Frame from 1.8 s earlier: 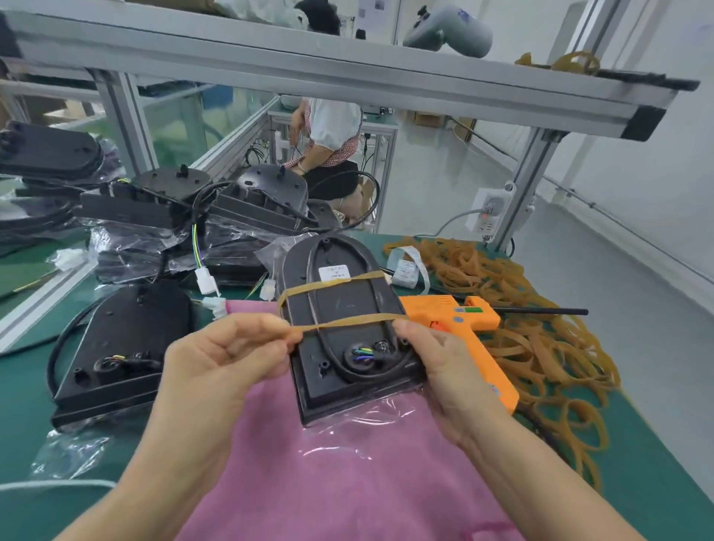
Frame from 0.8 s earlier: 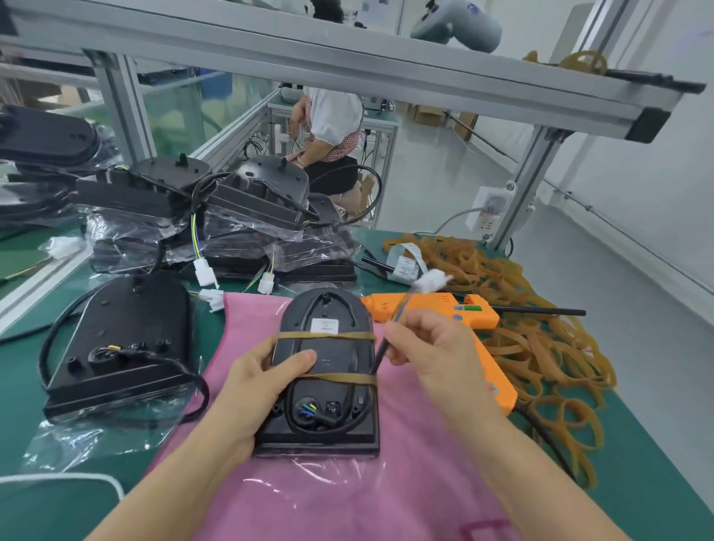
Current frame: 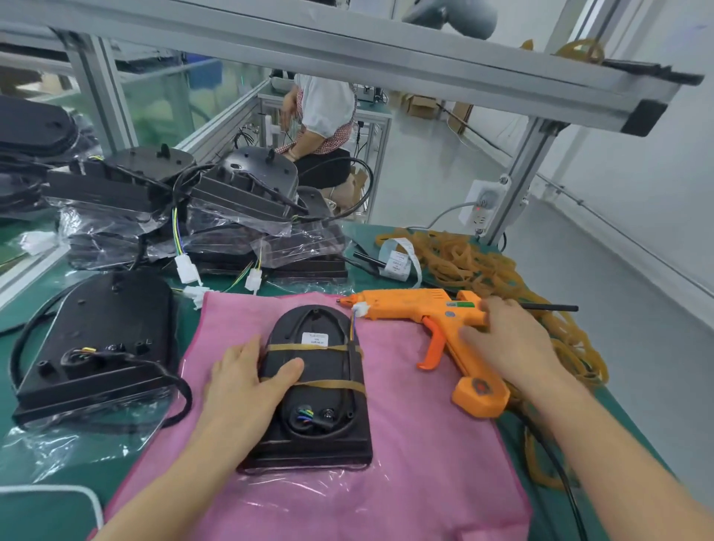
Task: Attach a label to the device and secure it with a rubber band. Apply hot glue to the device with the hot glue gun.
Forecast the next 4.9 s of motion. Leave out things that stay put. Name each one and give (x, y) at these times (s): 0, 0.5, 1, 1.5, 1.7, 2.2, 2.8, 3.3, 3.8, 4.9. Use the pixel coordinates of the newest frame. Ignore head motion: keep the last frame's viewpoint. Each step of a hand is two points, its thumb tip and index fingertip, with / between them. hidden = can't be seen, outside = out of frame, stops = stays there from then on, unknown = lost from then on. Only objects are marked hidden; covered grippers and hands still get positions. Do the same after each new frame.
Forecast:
orange hot glue gun: (446, 311) (445, 308) (463, 235) (449, 254) (455, 266) (442, 277) (432, 279) (450, 280) (451, 284) (445, 284)
left hand: (302, 361)/(290, 356) (301, 358)/(291, 334) (302, 354)/(296, 333) (283, 342)/(289, 329) (283, 341)/(289, 326) (282, 340)/(288, 325) (282, 340)/(286, 326) (282, 340)/(282, 325) (281, 341)/(291, 330) (283, 338)/(291, 334)
right hand: (461, 323)/(476, 305) (441, 340)/(450, 336) (449, 294)/(428, 273) (437, 291)/(424, 291) (451, 305)/(446, 317) (436, 321)/(426, 327) (423, 328)/(415, 332) (441, 331)/(434, 334) (440, 329)/(432, 333) (433, 334)/(425, 336)

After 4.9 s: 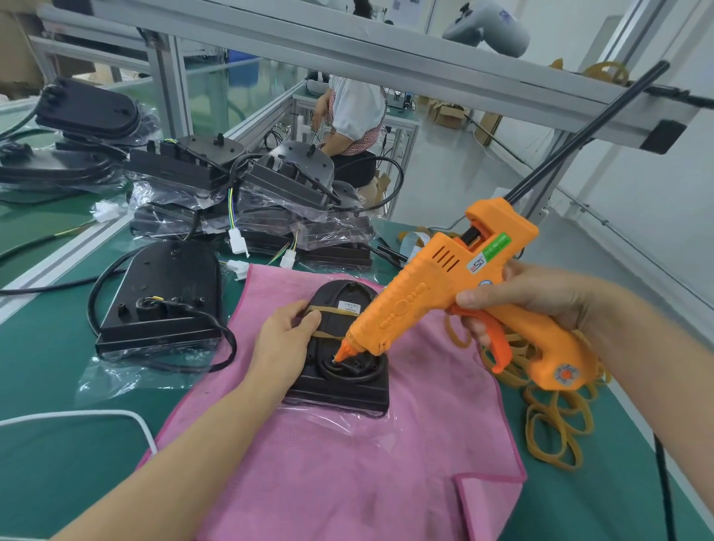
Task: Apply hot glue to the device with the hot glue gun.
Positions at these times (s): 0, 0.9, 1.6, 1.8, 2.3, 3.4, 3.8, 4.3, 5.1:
black plastic device with cable: (341, 348) (341, 348) (339, 349) (342, 352) (320, 309) outside outside outside outside
orange hot glue gun: (465, 265) (470, 265) (477, 262) (480, 270) (443, 302) hidden hidden (440, 311) (440, 311)
tan rubber band: (329, 336) (329, 336) (329, 336) (359, 338) (323, 292) outside outside outside hidden
left hand: (314, 310)/(322, 305) (312, 311)/(321, 301) (321, 310)/(321, 310) (353, 329)/(341, 324) (320, 294)/(316, 264) outside outside outside (154, 270)/(106, 282)
right hand: (452, 305)/(444, 309) (459, 303)/(452, 309) (464, 291)/(455, 301) (468, 265)/(452, 294) (443, 301)/(431, 339) outside outside outside (184, 301)/(205, 290)

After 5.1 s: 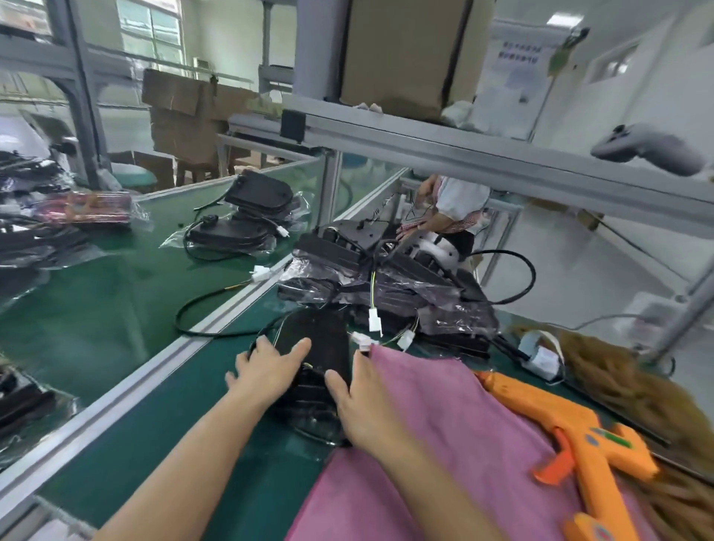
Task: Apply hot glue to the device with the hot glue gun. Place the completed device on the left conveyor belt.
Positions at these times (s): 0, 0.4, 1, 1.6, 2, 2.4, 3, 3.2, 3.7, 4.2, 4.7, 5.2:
black plastic device with cable: (312, 368) (309, 362) (382, 403) (482, 473) (472, 458) (470, 444) (471, 463) (466, 457) (449, 436) (458, 443) (428, 415) (438, 408)
left hand: (304, 336)/(261, 337) (294, 345)/(292, 352) (369, 382)/(387, 395) (468, 455)/(473, 464) (460, 438)/(464, 444) (448, 416)/(451, 424) (451, 432)/(464, 418) (460, 446)/(462, 416) (441, 427)/(448, 392) (455, 417)/(470, 399) (430, 395)/(436, 399) (421, 378)/(429, 389)
right hand: (326, 370)/(340, 361) (319, 366)/(325, 366) (414, 446)/(409, 398) (518, 517)/(506, 462) (506, 519)/(515, 506) outside (528, 398)/(532, 404) (476, 393)/(489, 392) (495, 386)/(506, 384) (486, 352)/(487, 355) (454, 407)/(444, 390) (424, 519)/(420, 484)

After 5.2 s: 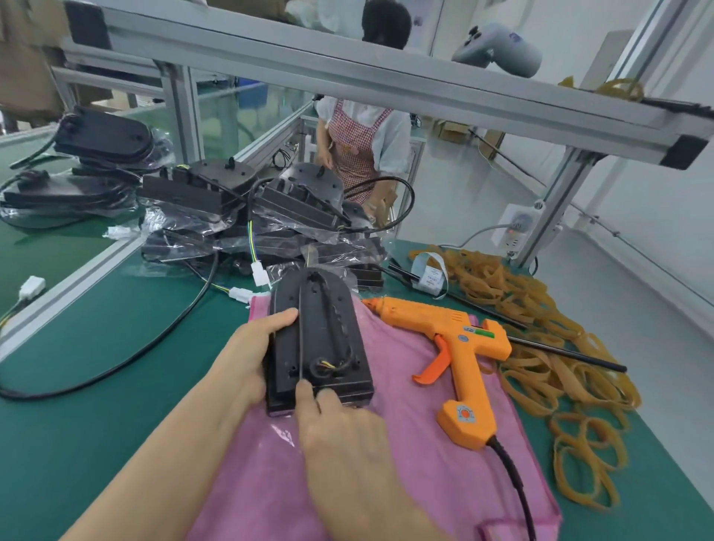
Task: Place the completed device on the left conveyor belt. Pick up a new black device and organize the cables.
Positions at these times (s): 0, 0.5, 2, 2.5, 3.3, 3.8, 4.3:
black plastic device with cable: (317, 340) (310, 344) (314, 353) (320, 345) (300, 367) stops
left hand: (303, 315)/(316, 324) (302, 355)/(302, 338) (329, 291)/(337, 279) (278, 246)/(316, 242) (264, 321)/(282, 326) (277, 303)/(293, 287) (283, 291)/(303, 289)
right hand: (304, 445)/(304, 414) (343, 402)/(342, 394) (342, 327)/(343, 334) (373, 280)/(362, 274) (378, 358)/(358, 365) (314, 374)/(329, 355) (332, 335)/(333, 305)

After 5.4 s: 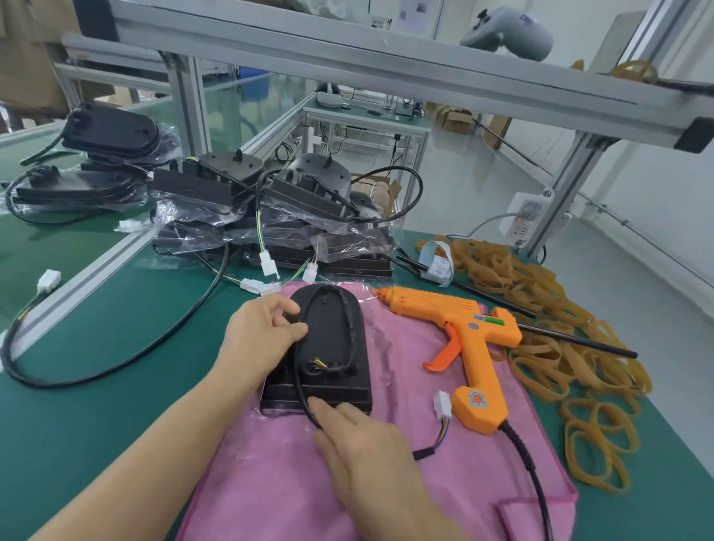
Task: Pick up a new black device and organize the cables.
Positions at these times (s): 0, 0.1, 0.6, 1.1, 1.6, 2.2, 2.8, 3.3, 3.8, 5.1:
black plastic device with cable: (321, 348) (321, 349) (323, 355) (328, 353) (325, 350) (329, 369) (328, 367) (341, 366) stops
left hand: (303, 325)/(300, 313) (302, 326)/(305, 310) (301, 358)/(357, 355) (336, 374)/(352, 375) (340, 402)/(368, 392) (362, 336)/(357, 288) (364, 335)/(379, 309) (394, 280)/(407, 271) (428, 260)/(425, 234) (414, 268)/(410, 274)
right hand: (316, 416)/(297, 373) (330, 427)/(301, 391) (389, 363)/(379, 361) (353, 341)/(351, 320) (354, 344)/(349, 324) (358, 349)/(351, 333) (426, 277)/(434, 295) (445, 269)/(452, 256) (447, 256)/(444, 250) (438, 256)/(440, 249)

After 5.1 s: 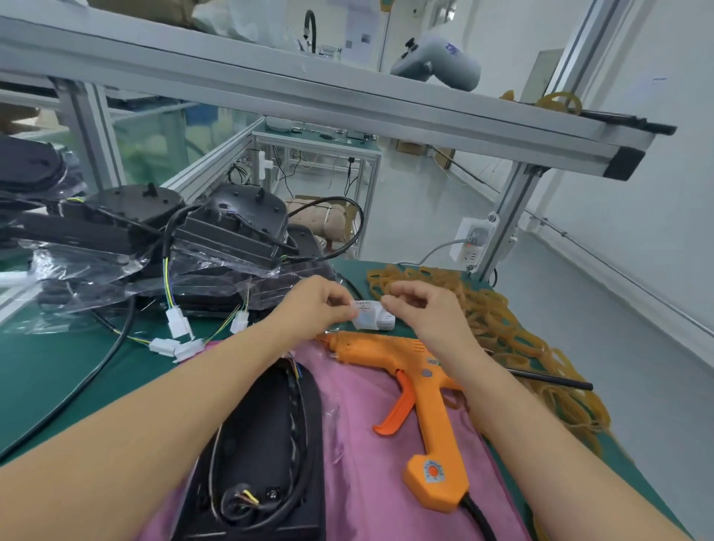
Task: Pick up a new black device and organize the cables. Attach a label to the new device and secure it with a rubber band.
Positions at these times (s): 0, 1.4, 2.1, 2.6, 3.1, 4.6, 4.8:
strip of white labels: (373, 316) (390, 320) (379, 308) stops
small white label: hidden (396, 321) (273, 384) (271, 398) stops
tan rubber band: hidden hidden hidden hidden hidden (380, 359) (336, 370)
left hand: (358, 311)/(354, 318) (379, 311)/(389, 309) (224, 377)/(239, 351) (232, 402)/(255, 381) (242, 417)/(267, 419) (258, 349)/(271, 339) (254, 379)/(212, 399)
right hand: (381, 297)/(384, 289) (399, 320)/(396, 320) (274, 369)/(286, 391) (270, 382)/(272, 397) (296, 364)/(316, 337) (350, 337)/(338, 303) (299, 377)/(315, 377)

